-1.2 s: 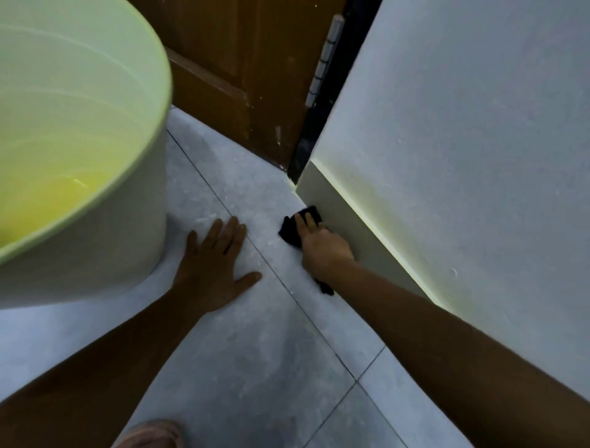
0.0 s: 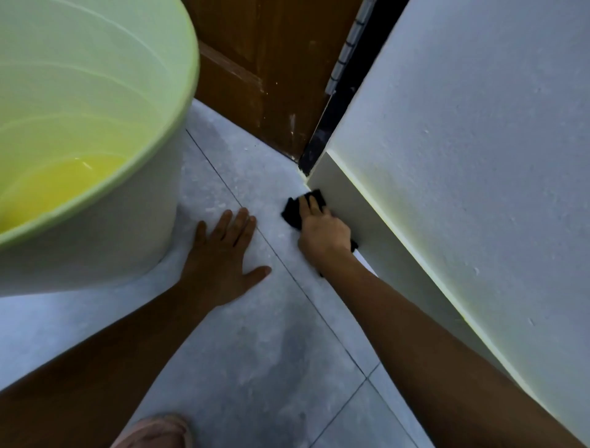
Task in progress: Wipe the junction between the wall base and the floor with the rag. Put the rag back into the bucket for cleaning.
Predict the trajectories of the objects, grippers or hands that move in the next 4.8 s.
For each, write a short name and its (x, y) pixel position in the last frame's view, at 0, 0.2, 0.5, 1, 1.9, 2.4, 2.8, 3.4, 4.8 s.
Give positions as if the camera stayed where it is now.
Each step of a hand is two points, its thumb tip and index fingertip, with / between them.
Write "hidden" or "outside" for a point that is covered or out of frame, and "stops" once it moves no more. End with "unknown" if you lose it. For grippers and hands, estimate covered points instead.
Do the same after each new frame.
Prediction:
black rag: (307, 213) (292, 205) (316, 237) (351, 297) (408, 382) (411, 374) outside (404, 386) hidden
left hand: (270, 263)/(251, 210) (270, 278)/(249, 213) (269, 280)/(247, 212) (269, 283)/(250, 215) (353, 353)/(358, 312) (359, 367)/(363, 320) (352, 362)/(361, 318) (332, 335)/(347, 303) unknown
right hand: (311, 226)/(305, 192) (298, 221)/(281, 187) (326, 253)/(308, 218) (370, 314)/(334, 277) (408, 402)/(392, 351) (408, 392)/(393, 341) outside (407, 404)/(375, 364) unknown

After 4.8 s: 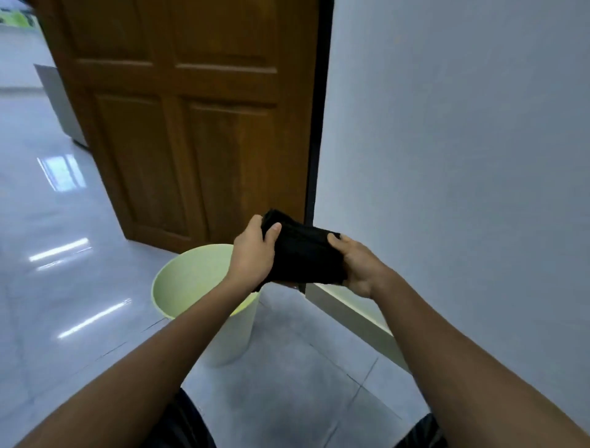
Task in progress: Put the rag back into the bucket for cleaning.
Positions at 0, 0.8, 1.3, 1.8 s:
black rag: (302, 251) (255, 280) (265, 270) (264, 290)
left hand: (276, 220)/(274, 227) (236, 261)/(239, 258) (243, 256)/(245, 256) (241, 270)/(241, 277)
right hand: (326, 235)/(315, 239) (275, 270)/(276, 264) (283, 262)/(281, 257) (281, 288)/(278, 284)

